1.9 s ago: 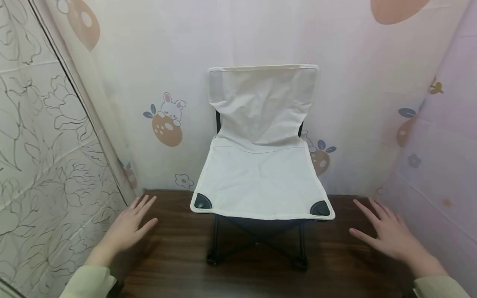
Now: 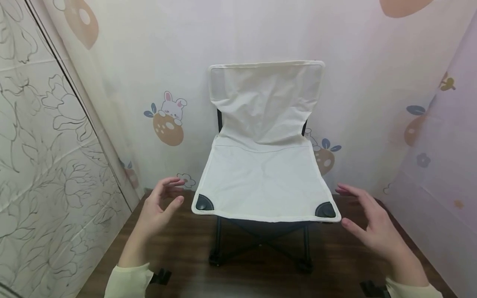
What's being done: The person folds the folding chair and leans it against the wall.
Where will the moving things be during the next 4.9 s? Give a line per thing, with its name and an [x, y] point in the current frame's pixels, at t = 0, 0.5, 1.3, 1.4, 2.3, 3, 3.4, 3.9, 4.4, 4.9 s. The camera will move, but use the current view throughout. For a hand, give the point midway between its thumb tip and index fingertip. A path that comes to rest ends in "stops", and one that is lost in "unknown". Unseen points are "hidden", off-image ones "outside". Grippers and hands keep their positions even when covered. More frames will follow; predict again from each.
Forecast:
left hand: [187, 189] [193, 195] [200, 203] [202, 204] [209, 209] stops
right hand: [348, 203] [342, 206] [336, 215] stops

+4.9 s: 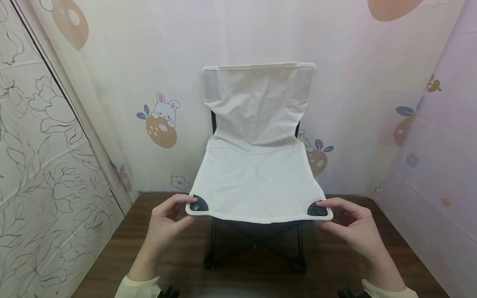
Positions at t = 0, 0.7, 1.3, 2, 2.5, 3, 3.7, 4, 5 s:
left hand: [202, 210] [202, 209] [203, 207] [205, 207] [205, 205] [207, 202] [209, 200] [209, 199] [211, 196]
right hand: [328, 216] [327, 215] [326, 213] [325, 213] [325, 211] [324, 208] [323, 205] [321, 204] [318, 200]

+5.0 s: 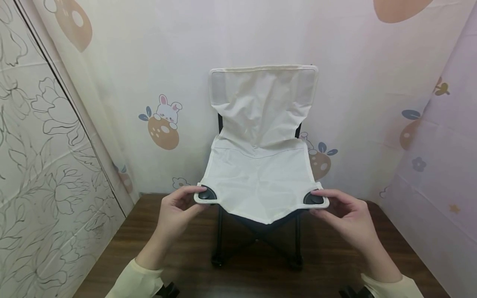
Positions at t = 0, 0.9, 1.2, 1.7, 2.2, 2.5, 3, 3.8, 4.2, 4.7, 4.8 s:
right hand: [322, 205] [321, 203] [321, 203] [320, 202] [319, 201] [319, 200] [318, 200] stops

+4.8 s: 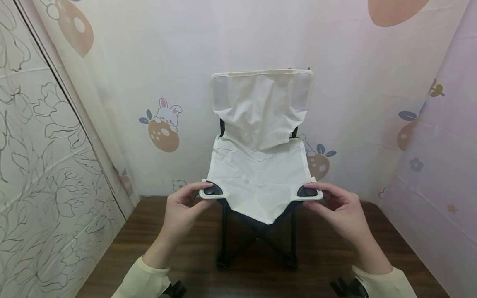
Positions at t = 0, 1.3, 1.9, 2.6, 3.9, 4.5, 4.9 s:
right hand: [316, 198] [314, 195] [313, 194] [312, 194] [310, 192] stops

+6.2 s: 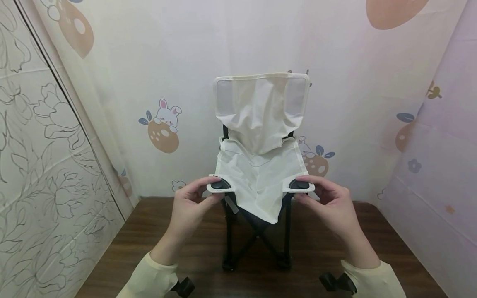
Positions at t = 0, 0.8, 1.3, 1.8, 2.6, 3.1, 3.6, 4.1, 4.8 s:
right hand: [307, 189] [305, 188] [304, 187] [303, 187] [301, 186] [301, 186] [300, 186] stops

